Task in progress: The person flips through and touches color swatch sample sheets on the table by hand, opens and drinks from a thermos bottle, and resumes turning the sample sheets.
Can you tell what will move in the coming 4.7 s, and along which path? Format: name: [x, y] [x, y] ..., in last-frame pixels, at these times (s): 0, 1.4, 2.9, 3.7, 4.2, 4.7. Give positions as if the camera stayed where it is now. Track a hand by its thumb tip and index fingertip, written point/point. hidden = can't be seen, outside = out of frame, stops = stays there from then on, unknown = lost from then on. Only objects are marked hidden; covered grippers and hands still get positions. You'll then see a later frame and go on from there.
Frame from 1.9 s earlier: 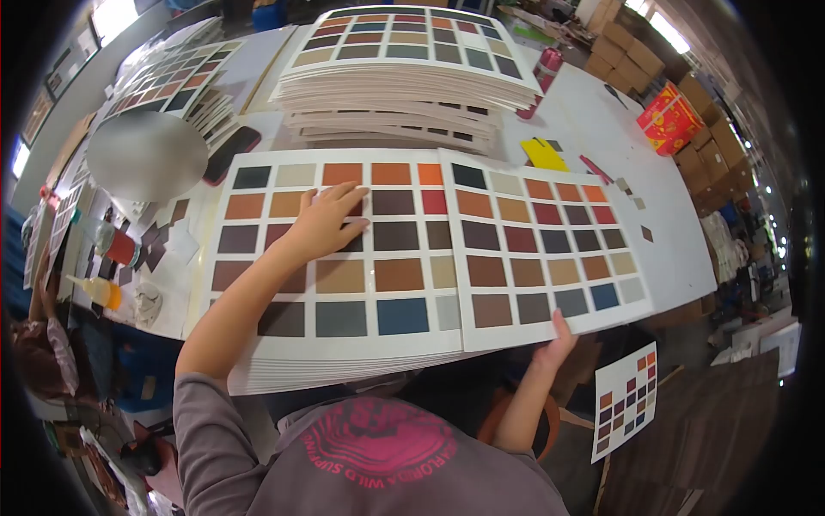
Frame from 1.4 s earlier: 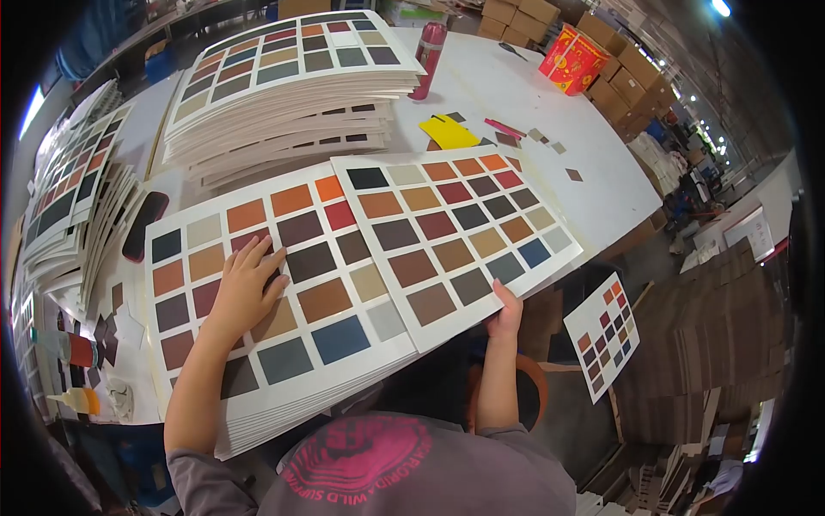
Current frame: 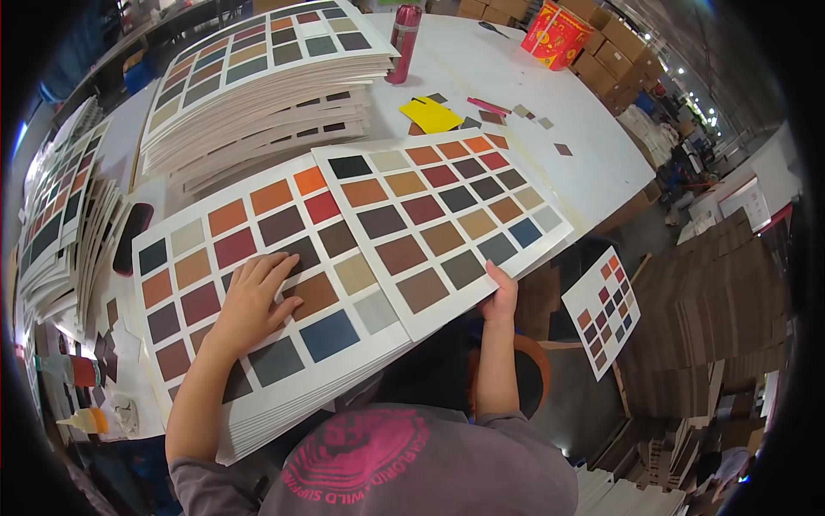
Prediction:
color swatch sample sheet: [454, 203] [459, 200] [463, 201] [464, 201] [530, 155] [280, 108]
color swatch sample sheet: [255, 277] [255, 277] [238, 274] [213, 248] [232, 306] [155, 354]
left hand: [299, 302]/[296, 262] [323, 370]/[323, 312] [213, 384]/[185, 367] [240, 388]/[258, 332] [340, 392]/[347, 358] [341, 406]/[337, 379]
right hand: [491, 262]/[489, 248] [496, 258]/[485, 247] [493, 259]/[485, 246] [497, 256]/[488, 243] [545, 242]/[558, 214] [438, 277]/[408, 241]

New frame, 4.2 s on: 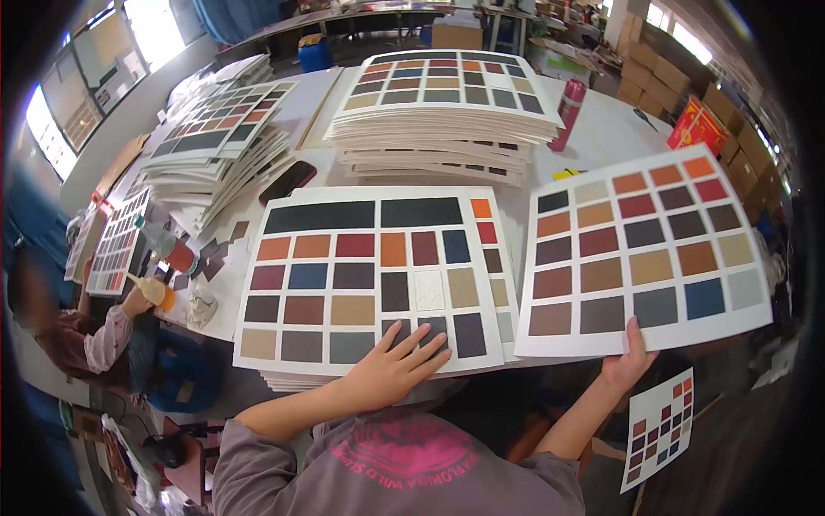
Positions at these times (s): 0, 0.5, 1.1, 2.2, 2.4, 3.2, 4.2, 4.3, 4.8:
color swatch sample sheet: [644, 245] [487, 146] [455, 271] [416, 266] [414, 264] [401, 274] [399, 267] stops
color swatch sample sheet: [365, 276] [276, 277] stops
left hand: [425, 377]/[448, 351] [421, 386]/[432, 362] [378, 378]/[373, 336] [350, 383]/[352, 351] [349, 382]/[345, 347] [335, 381]/[335, 347] [334, 369]/[329, 340] stops
right hand: [634, 321]/[652, 303] [552, 305]/[544, 268] [549, 330]/[568, 309] [505, 339]/[508, 315] [502, 339]/[504, 313] [482, 345]/[497, 317] [495, 333]/[504, 311] stops

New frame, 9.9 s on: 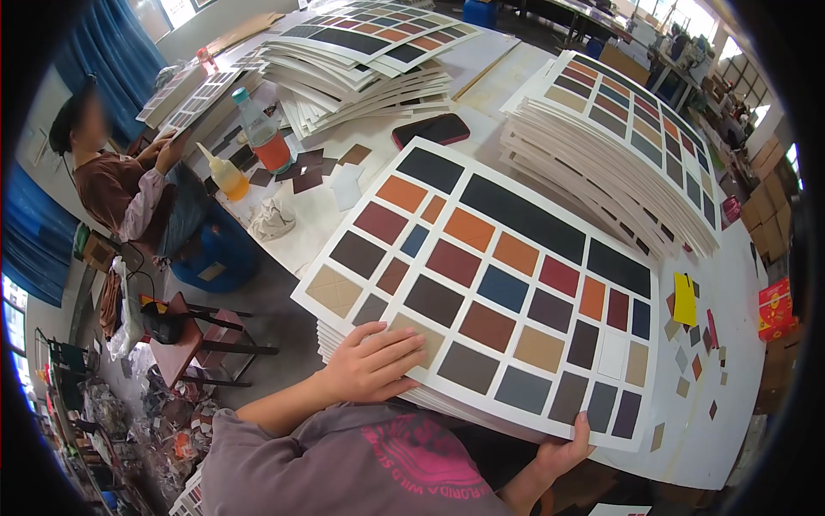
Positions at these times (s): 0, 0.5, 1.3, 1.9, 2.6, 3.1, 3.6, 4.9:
color swatch sample sheet: [528, 297] [529, 296] [530, 297] [529, 295] [533, 298] [533, 299] [557, 316] [564, 320]
right hand: [584, 417]/[588, 402] [586, 417]/[592, 399] [585, 417]/[594, 399] [582, 418]/[598, 399] [588, 421]/[599, 402] [584, 419]/[600, 400] [606, 425]/[614, 409] [600, 423]/[614, 408]

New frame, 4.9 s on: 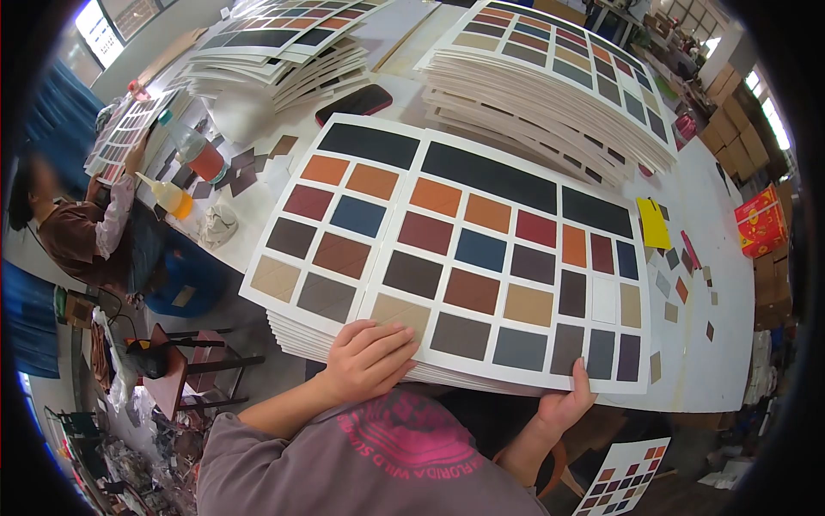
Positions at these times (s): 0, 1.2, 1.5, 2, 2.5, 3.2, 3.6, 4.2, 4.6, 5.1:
color swatch sample sheet: [516, 261] [511, 259] [510, 259] [508, 259] [504, 257] [499, 256] stops

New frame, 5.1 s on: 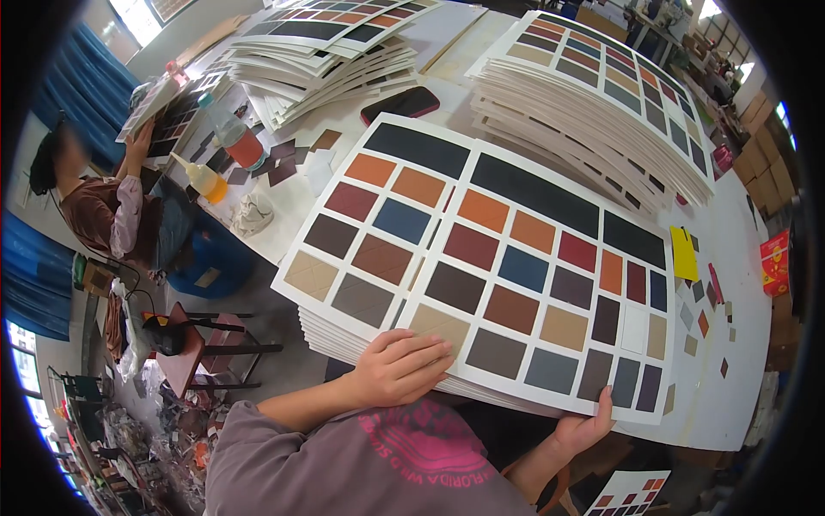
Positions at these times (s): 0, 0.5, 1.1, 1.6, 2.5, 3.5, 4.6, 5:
color swatch sample sheet: [549, 280] [554, 280] [558, 280] [589, 305] [594, 305] [594, 304] [641, 339] [641, 340]
right hand: [606, 389]/[613, 371] [610, 391]/[619, 373] [604, 392]/[620, 371] [622, 407]/[628, 393] [611, 397]/[604, 381] [609, 399]/[613, 383] [645, 419]/[643, 403] [649, 419]/[649, 404]

